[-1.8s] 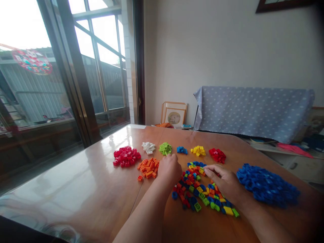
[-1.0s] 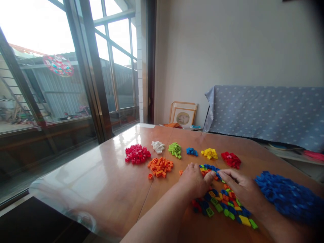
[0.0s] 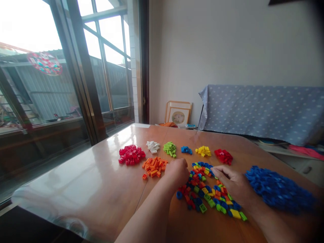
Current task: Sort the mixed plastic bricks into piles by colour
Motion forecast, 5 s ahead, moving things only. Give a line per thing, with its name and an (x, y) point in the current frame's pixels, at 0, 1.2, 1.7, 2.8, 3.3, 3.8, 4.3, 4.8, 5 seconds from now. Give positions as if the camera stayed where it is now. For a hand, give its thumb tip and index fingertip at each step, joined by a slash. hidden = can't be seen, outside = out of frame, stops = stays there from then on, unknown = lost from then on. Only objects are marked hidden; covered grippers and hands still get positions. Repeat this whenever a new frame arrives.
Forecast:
small blue brick: hidden (180, 166) (180, 166) hidden hidden hidden (179, 166) (191, 166) (197, 166)
left hand: (185, 170)/(187, 168) (182, 168)/(177, 171) (176, 161)/(174, 164) (182, 172)/(178, 166) (189, 181)/(184, 170) (183, 174)/(179, 166) (176, 167)/(179, 163) (191, 166)/(191, 166) (212, 171)/(207, 172)

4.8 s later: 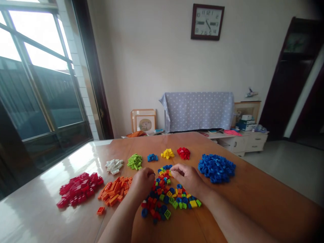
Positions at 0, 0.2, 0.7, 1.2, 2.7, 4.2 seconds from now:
small blue brick: (154, 177) (159, 175) (171, 169) hidden hidden hidden
left hand: (154, 177)/(155, 177) (169, 177)/(167, 178) (167, 174)/(166, 172) (154, 166)/(153, 168) (151, 180)/(156, 177) (154, 176)/(156, 176)
right hand: (173, 173)/(171, 173) (171, 180)/(166, 173) (177, 170)/(174, 169) (218, 154)/(218, 154) (180, 177)/(176, 175) (212, 158)/(209, 153)

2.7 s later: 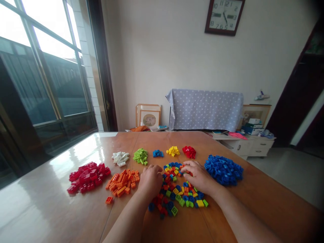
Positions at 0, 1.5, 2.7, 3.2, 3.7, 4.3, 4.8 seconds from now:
left hand: (158, 175)/(162, 172) (161, 172)/(162, 172) (181, 174)/(175, 170) (176, 169)/(172, 170) (171, 166)/(169, 168) (171, 177)/(171, 173) (180, 194)/(178, 179)
right hand: (187, 175)/(182, 172) (221, 159)/(218, 154) (179, 181)/(175, 174) (214, 158)/(212, 154) (222, 158)/(222, 153) (190, 181)/(190, 179) (186, 182)/(185, 178)

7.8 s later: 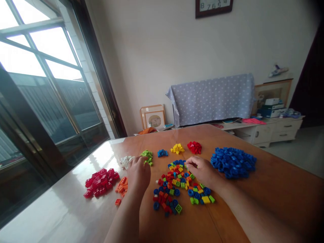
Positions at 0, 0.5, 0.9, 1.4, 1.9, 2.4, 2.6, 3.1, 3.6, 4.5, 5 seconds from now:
tiny white brick: hidden hidden hidden hidden hidden hidden hidden (154, 176) (154, 176) (167, 174) (176, 172)
left hand: (146, 164)/(148, 159) (174, 182)/(175, 177) (170, 175)/(174, 174) (162, 176)/(166, 173) (165, 175)/(168, 173) (167, 189)/(170, 187) (159, 180)/(161, 177) (135, 170)/(138, 167) (148, 170)/(151, 167) (164, 173)/(167, 170) (178, 174)/(175, 169)
right hand: (189, 166)/(187, 167) (184, 188)/(179, 174) (189, 176)/(186, 175) (195, 168)/(193, 166) (183, 177)/(178, 173) (184, 176)/(179, 174) (185, 174)/(180, 172) (186, 172)/(182, 170) (186, 170)/(182, 170) (185, 170)/(181, 170) (178, 177)/(177, 179)

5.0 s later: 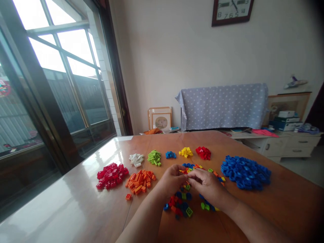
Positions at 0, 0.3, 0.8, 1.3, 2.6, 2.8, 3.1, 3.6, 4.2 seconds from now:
tiny white brick: (187, 175) (186, 174) (186, 174) (168, 160) (167, 158) (166, 158) (166, 159) (178, 166) (178, 166)
left hand: (191, 177)/(186, 171) (186, 174)/(183, 167) (186, 175)/(184, 171) (171, 159)/(169, 163) (167, 157)/(167, 159) (167, 159)/(167, 158) (167, 162)/(167, 159) (178, 167)/(178, 166) (180, 167)/(178, 168)
right hand: (190, 179)/(188, 182) (189, 179)/(187, 180) (187, 178)/(184, 177) (169, 198)/(166, 202) (170, 193)/(168, 195) (170, 193)/(169, 195) (171, 190)/(167, 192) (182, 163)/(183, 161) (179, 164)/(180, 163)

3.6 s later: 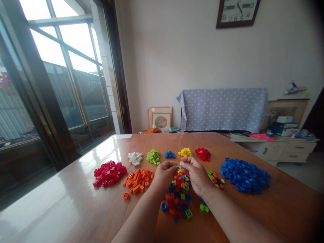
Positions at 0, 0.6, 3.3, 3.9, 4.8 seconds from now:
left hand: (178, 167)/(178, 166) (180, 167)/(177, 168) (131, 152)/(138, 151) (140, 150)/(146, 152) (174, 169)/(175, 166)

